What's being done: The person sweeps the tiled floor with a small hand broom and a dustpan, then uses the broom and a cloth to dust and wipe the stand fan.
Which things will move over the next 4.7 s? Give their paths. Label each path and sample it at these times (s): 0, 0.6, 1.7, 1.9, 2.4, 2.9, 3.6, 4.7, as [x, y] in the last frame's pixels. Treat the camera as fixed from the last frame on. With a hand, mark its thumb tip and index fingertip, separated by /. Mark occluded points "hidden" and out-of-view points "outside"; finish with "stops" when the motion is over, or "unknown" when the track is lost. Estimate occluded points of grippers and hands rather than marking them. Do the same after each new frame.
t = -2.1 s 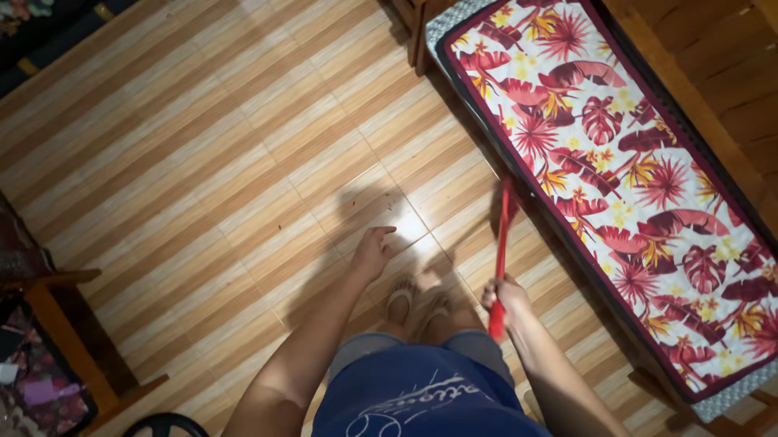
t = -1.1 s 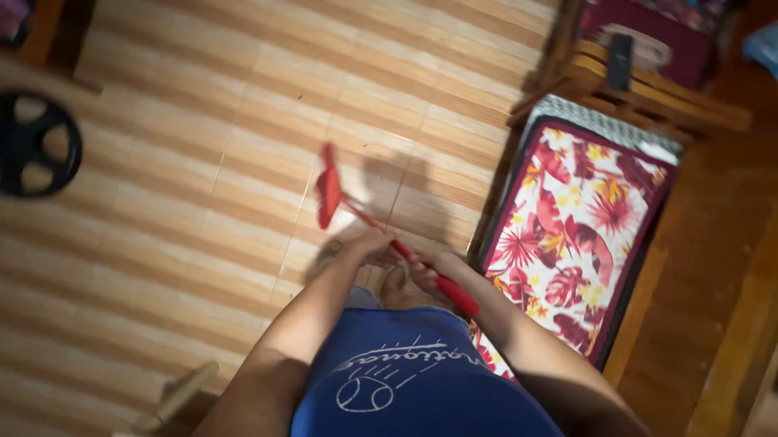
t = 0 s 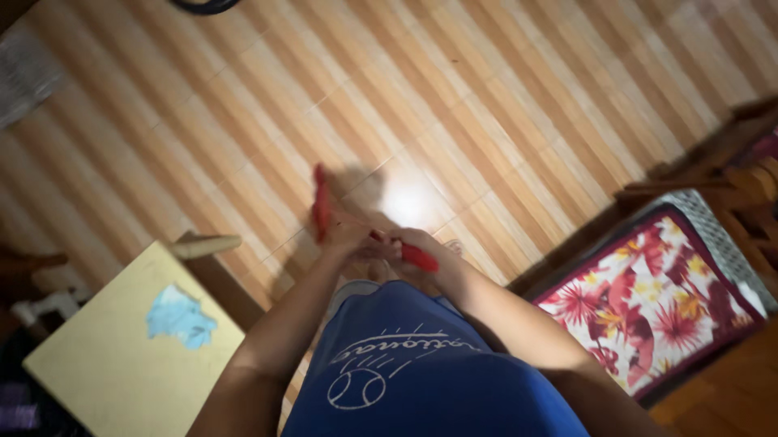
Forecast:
red broom: [353, 227] [443, 171] [386, 203] [298, 230] [343, 145] [335, 87] [178, 87] outside
left hand: [377, 226]/[383, 226] [338, 254]/[345, 253] [350, 242]/[358, 241] [320, 234]/[329, 237] [332, 195]/[334, 189] [321, 124]/[328, 126] [175, 121]/[180, 118] [130, 7]/[143, 15]
right hand: [386, 238]/[386, 240] [439, 200]/[436, 199] [389, 242]/[391, 234] [324, 256]/[320, 254] [366, 150]/[368, 153] [349, 117]/[346, 118] [202, 88]/[201, 91] outside

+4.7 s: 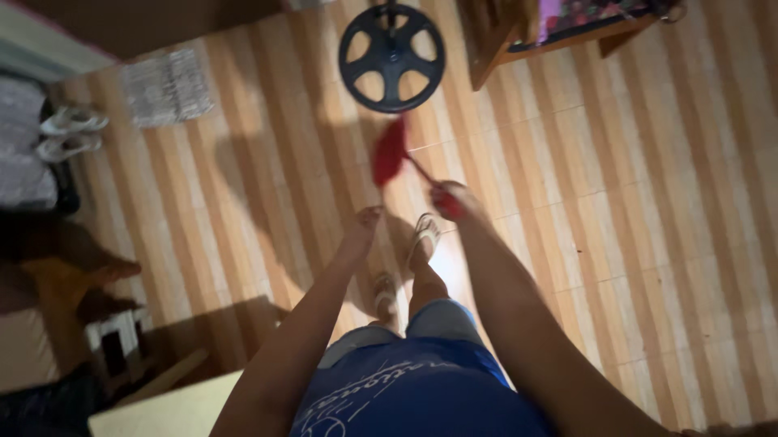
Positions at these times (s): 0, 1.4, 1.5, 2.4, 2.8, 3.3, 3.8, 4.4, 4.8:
red broom: [417, 168] [468, 70] [462, 46] outside outside [235, 16] outside [355, 33] outside
black stand fan: [391, 46] [391, 46] [391, 46] outside outside outside outside outside outside
left hand: [374, 213]/[377, 212] outside outside outside outside outside outside outside outside
right hand: [437, 185]/[432, 189] [514, 78]/[500, 83] [508, 31]/[491, 34] outside outside outside outside [368, 15]/[370, 26] [391, 7]/[391, 9]

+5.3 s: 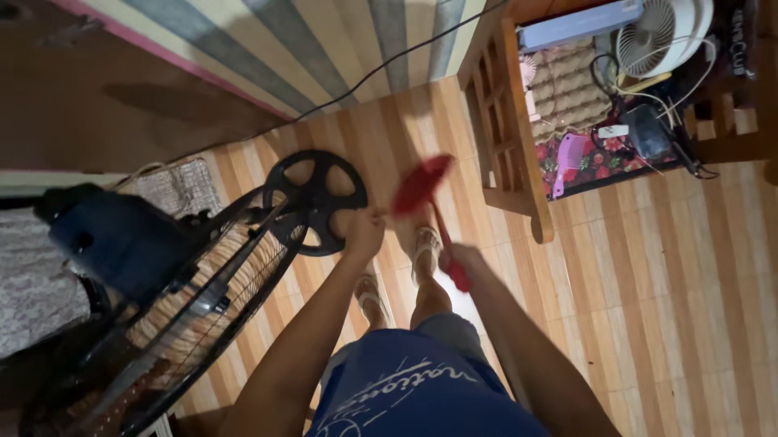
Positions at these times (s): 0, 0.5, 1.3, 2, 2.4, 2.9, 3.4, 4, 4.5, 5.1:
red broom: [438, 218] [412, 149] [459, 172] [442, 271] [529, 368] [582, 383] [566, 413] [282, 428] [204, 401] [284, 350]
black stand fan: [194, 285] [194, 285] [194, 285] [194, 285] [194, 285] [194, 285] [194, 285] [194, 285] [215, 273] [287, 232]
left hand: [381, 218]/[385, 209] [420, 176]/[422, 170] [441, 215]/[447, 206] [422, 283]/[427, 272] [480, 343]/[480, 342] [510, 363]/[509, 354] [519, 412]/[533, 394] [320, 403]/[314, 391] [217, 400]/[219, 384] [294, 343]/[298, 341]
right hand: [445, 238]/[436, 236] [429, 172]/[425, 172] [461, 204]/[460, 207] [445, 298]/[442, 302] [506, 401]/[504, 391] [553, 399]/[548, 394] [537, 431]/[536, 424] outside [101, 319]/[107, 302] [202, 287]/[200, 274]

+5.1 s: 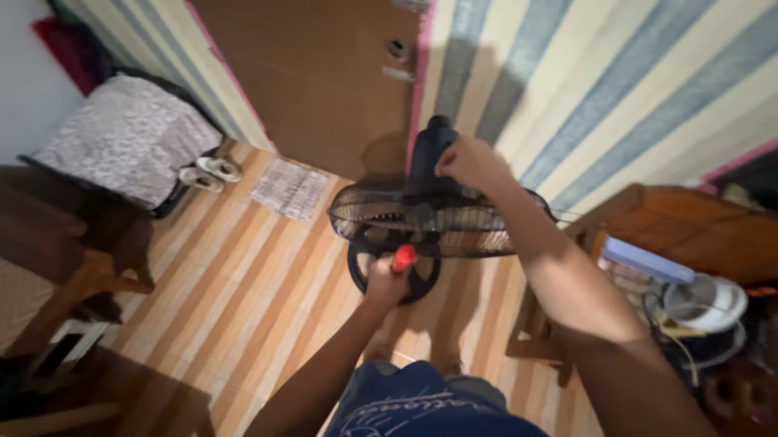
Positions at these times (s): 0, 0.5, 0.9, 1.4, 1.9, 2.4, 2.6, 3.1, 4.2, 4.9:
red broom: [399, 266] [482, 275] [511, 290] [456, 316] [329, 279] [457, 400] [433, 406] outside outside outside
black stand fan: [425, 218] [508, 239] [519, 237] [504, 232] stops
left hand: [413, 263]/[410, 268] [495, 273]/[496, 269] [527, 273]/[512, 269] [456, 307]/[463, 304] [337, 301]/[343, 285] [375, 343]/[382, 340] [399, 373]/[399, 370] [458, 425]/[456, 425] outside outside
right hand: [441, 174]/[440, 171] [556, 192]/[556, 187] [576, 180]/[578, 178] [468, 288]/[462, 301] [339, 302]/[336, 306] [447, 425]/[442, 430] outside/[428, 431] outside outside outside

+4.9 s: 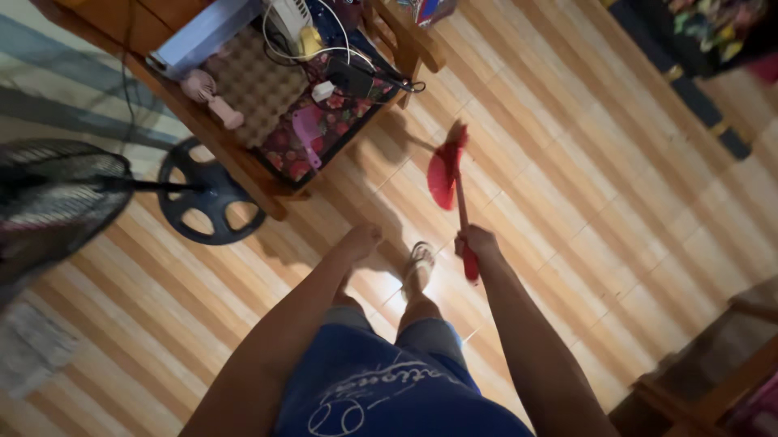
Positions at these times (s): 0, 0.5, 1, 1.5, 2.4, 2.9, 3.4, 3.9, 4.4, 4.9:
red broom: [461, 200] [379, 193] [368, 153] [409, 163] [512, 207] [487, 217] [513, 202] [520, 160] [495, 47] [634, 82]
left hand: [381, 236]/[379, 235] [382, 195]/[381, 191] [357, 155]/[358, 150] [387, 179]/[388, 177] [422, 224]/[424, 217] [495, 201]/[502, 197] [471, 166]/[475, 165] [464, 142]/[464, 141] [497, 77]/[487, 94] [552, 60]/[539, 74]
right hand: [460, 230]/[459, 234] [425, 230]/[421, 223] [389, 172]/[386, 167] [436, 201]/[432, 204] [522, 234]/[516, 239] [497, 242]/[489, 239] [511, 228]/[508, 227] [505, 182]/[503, 185] [508, 82]/[497, 94] [633, 101]/[627, 106]

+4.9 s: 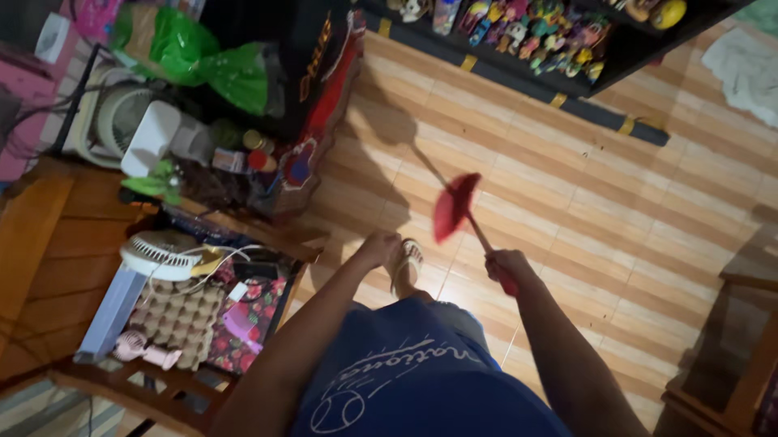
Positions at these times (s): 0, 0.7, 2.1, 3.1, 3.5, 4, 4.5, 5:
red broom: [477, 231] [388, 130] [528, 63] outside outside outside [545, 51] [623, 124]
left hand: [399, 236]/[397, 244] [395, 152]/[397, 160] [446, 70]/[440, 79] outside outside [433, 34]/[431, 35] [499, 62]/[491, 68] [545, 90]/[534, 95]
right hand: [482, 250]/[479, 254] [400, 148]/[398, 152] [535, 82]/[530, 87] outside outside [451, 5]/[444, 9] [555, 68]/[547, 69] [620, 148]/[614, 149]

